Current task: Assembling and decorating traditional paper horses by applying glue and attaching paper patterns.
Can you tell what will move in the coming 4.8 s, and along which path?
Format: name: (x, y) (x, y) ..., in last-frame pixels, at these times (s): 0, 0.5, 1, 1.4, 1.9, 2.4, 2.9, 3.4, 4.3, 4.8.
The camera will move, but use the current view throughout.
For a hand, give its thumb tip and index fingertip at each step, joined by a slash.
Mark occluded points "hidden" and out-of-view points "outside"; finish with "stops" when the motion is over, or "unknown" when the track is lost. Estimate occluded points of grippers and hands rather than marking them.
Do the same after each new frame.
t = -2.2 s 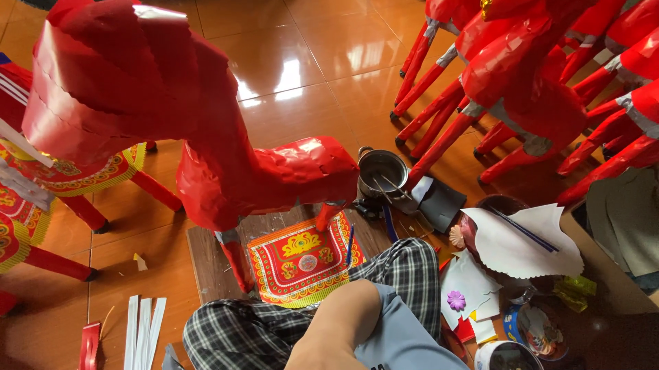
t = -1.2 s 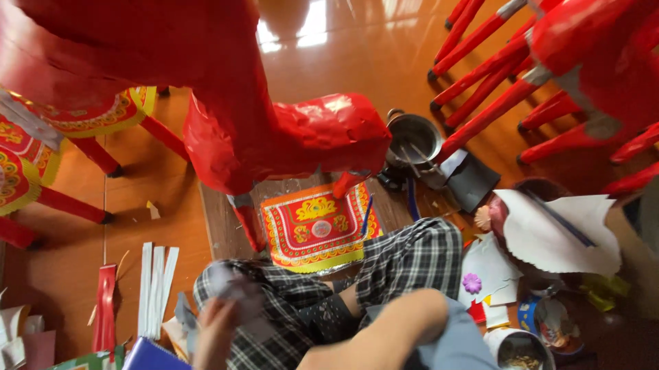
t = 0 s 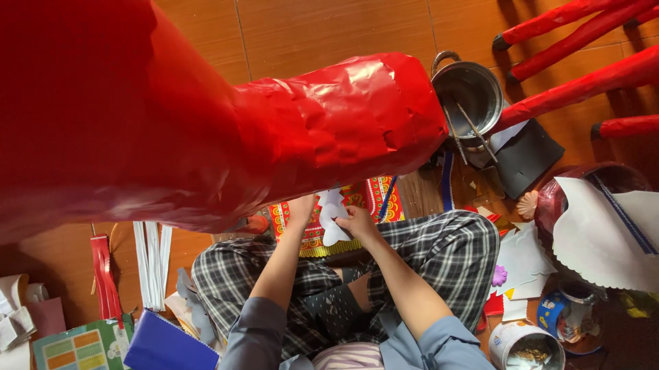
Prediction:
red and yellow patterned paper saddle cloth: (345, 206) (345, 206) (345, 206) (345, 206) (345, 206) (326, 214) (322, 221) (319, 278) (332, 252) (335, 223)
grey paper cutout: (332, 214) (339, 221) (338, 201) (335, 203) (330, 197) (330, 201) (309, 202) (333, 257) (339, 242) (341, 215)
left hand: (323, 189)/(322, 183) (344, 201)/(336, 183) (346, 196)/(337, 171) (341, 188)/(334, 167) (302, 230)/(300, 220) (282, 234)/(289, 230) (288, 230)/(297, 226) (254, 260)/(264, 234) (230, 243)/(235, 242) (227, 222)/(229, 228)
right hand: (335, 220)/(337, 210) (336, 221)/(343, 211) (328, 223)/(331, 211) (335, 235)/(337, 230) (326, 246)/(330, 245) (313, 243)/(318, 243) (325, 215)/(335, 221) (298, 324)/(276, 321) (430, 185)/(429, 178) (433, 142)/(433, 150)

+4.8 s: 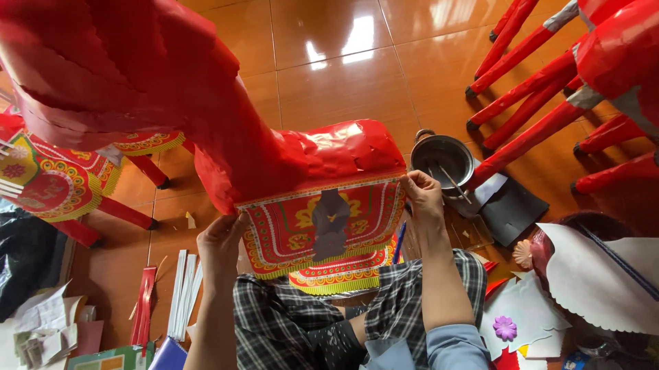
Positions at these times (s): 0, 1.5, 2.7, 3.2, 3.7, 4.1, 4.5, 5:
red paper horse: (252, 149) (252, 149) (252, 149) (266, 160) (269, 155) (271, 155) (266, 154) (259, 159)
red and yellow patterned paper saddle cloth: (324, 226) (313, 209) (330, 209) (330, 209) (316, 216) (312, 217) (316, 217) (319, 208)
grey paper cutout: (331, 223) (337, 206) (326, 213) (326, 213) (317, 222) (309, 230) (317, 228) (324, 205)
narrow blue strip: (398, 245) (398, 245) (401, 251) (421, 239) stops
left hand: (249, 213)/(250, 220) (363, 156)/(337, 135) (258, 197)/(254, 181) (255, 214)/(191, 168) (258, 206)/(196, 159) (257, 207)/(193, 158) (257, 212)/(192, 155) (173, 251)/(157, 241)
right hand: (399, 175)/(401, 182) (394, 165)/(396, 175) (393, 241)/(408, 240) (423, 226)/(427, 227) (323, 211)/(315, 195) (306, 209)/(295, 195) (311, 210)/(298, 194) (307, 271)/(296, 269)

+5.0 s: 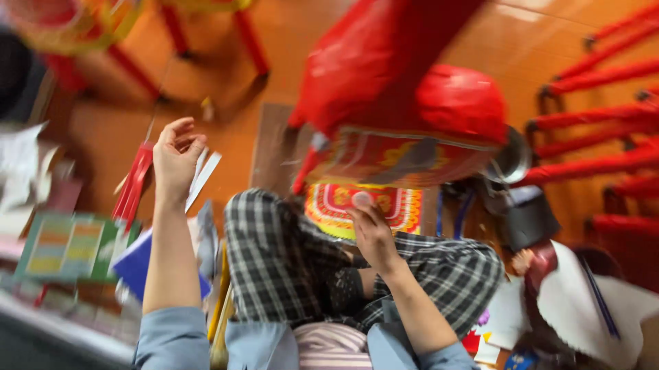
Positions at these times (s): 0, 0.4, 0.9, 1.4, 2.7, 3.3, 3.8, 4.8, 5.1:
white paper tassel strip: (204, 179) (204, 179) (204, 179) (187, 193) (191, 163) (190, 162) (190, 160) (188, 188) (306, 193)
left hand: (207, 139)/(191, 120) (180, 189)/(176, 186) (215, 169)/(211, 157) (203, 166)/(203, 161) (215, 164)/(216, 161) (218, 161)/(215, 162) (219, 155)/(215, 158) (208, 158)/(213, 148) (331, 191)/(340, 180)
right hand: (355, 216)/(346, 209) (333, 228)/(332, 225) (329, 223)/(330, 224) (327, 225)/(328, 227) (339, 226)/(340, 228) (337, 225)/(337, 225) (337, 226)/(338, 227) (332, 224)/(327, 222) (346, 193)/(341, 177)

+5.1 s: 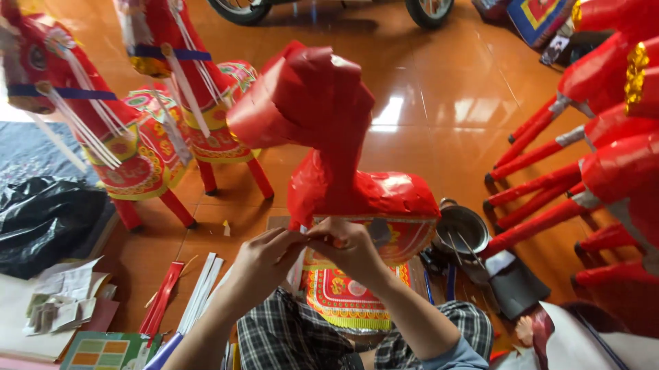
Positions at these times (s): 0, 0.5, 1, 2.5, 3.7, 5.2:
white paper tassel strip: (297, 265) (312, 196) (305, 171) (286, 178) stops
left hand: (301, 246)/(306, 238) (283, 165)/(280, 152) (309, 121)/(300, 118) (313, 332)/(320, 321) (345, 334)/(348, 337) (379, 303)/(379, 299)
right hand: (308, 243)/(305, 235) (312, 152)/(322, 154) (314, 117)/(321, 115) (538, 359)/(529, 363) outside (383, 301)/(387, 304)

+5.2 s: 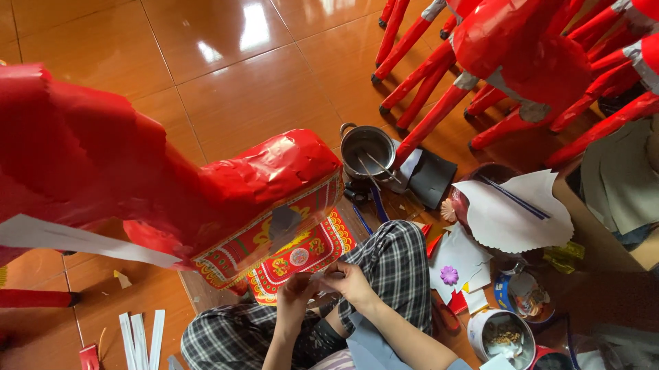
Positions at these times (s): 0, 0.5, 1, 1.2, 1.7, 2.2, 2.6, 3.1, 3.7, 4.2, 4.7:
colourful feather-shaped paper ornament: (321, 280) (353, 228) (357, 205) (359, 196) (363, 172) (274, 247) (249, 254) (214, 262) (119, 158) (119, 131) (123, 130)
left hand: (316, 283)/(315, 278) (292, 280)/(296, 273) (290, 297)/(294, 292) (285, 297)/(290, 294) (285, 282)/(289, 275) (254, 276)/(251, 269) (227, 278)/(221, 280) (192, 304)/(186, 310) (85, 277)/outside (23, 217)/outside (21, 220)/outside
right hand: (320, 278)/(324, 278) (360, 230)/(354, 222) (348, 165)/(346, 166) (350, 174)/(348, 175) (363, 177)/(354, 167) (273, 249)/(262, 241) (260, 260)/(244, 235) (218, 293)/(212, 288) outside (14, 195)/(23, 197) (17, 199)/outside

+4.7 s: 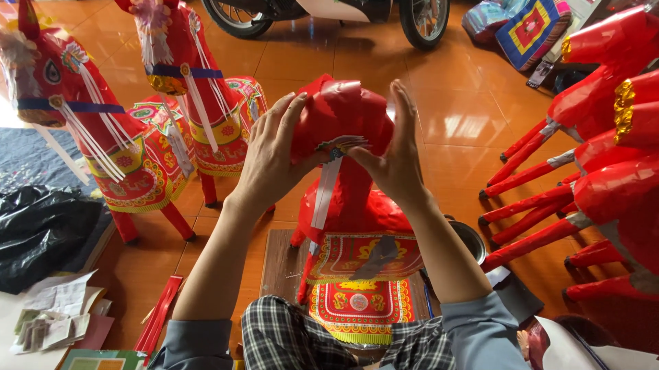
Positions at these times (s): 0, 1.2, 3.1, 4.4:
colourful feather-shaped paper ornament: (342, 146) hidden (310, 160) (310, 160)
left hand: (331, 157)/(304, 96) outside unknown
right hand: (348, 147)/(394, 87) (445, 299)/(442, 296) (326, 335)/(325, 337) (297, 326)/(292, 320)

